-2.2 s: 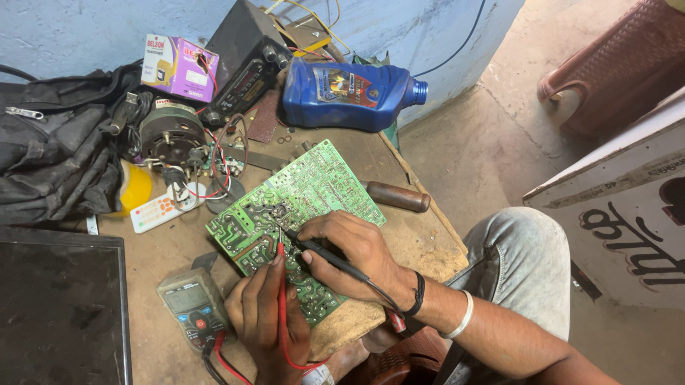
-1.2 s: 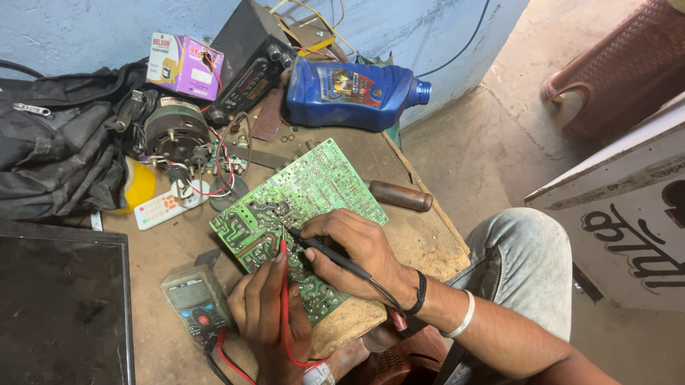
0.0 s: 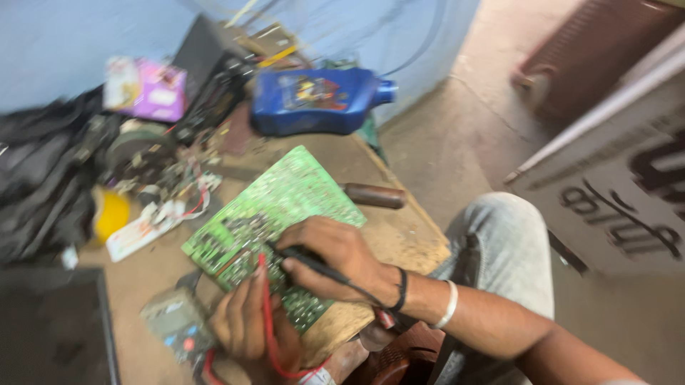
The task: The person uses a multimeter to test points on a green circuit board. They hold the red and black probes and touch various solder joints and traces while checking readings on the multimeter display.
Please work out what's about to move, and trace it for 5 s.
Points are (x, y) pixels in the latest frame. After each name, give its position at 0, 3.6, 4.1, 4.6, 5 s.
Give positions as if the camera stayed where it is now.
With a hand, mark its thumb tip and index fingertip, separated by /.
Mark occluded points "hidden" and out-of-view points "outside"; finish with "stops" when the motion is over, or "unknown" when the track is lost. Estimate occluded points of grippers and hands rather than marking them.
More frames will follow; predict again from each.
red multimeter probe: (267, 297) hidden (235, 340) (225, 332) (199, 327)
black multimeter probe: (312, 264) (321, 291) (293, 287) (291, 266) (298, 253)
right hand: (288, 264)/(284, 247) (288, 302)/(280, 292) (272, 307)/(275, 294) (289, 292)/(274, 263) (268, 245)/(273, 229)

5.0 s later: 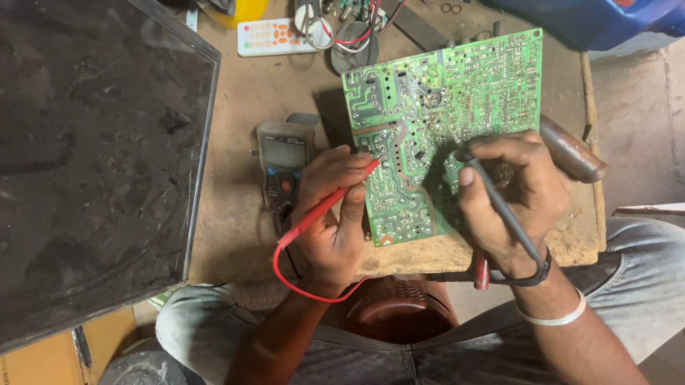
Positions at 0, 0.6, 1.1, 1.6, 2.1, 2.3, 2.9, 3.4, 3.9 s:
black multimeter probe: (497, 201) (479, 205) (480, 205) (499, 179) (528, 174) (522, 176) (514, 179) (510, 185) (507, 185)
right hand: (465, 164)/(479, 148) (435, 174)/(440, 164) (434, 171)/(442, 162) (459, 147)/(478, 132) (459, 162)/(459, 163) (453, 165)/(455, 165) (447, 165)/(448, 159) (439, 168)/(443, 160) (437, 169)/(441, 161)

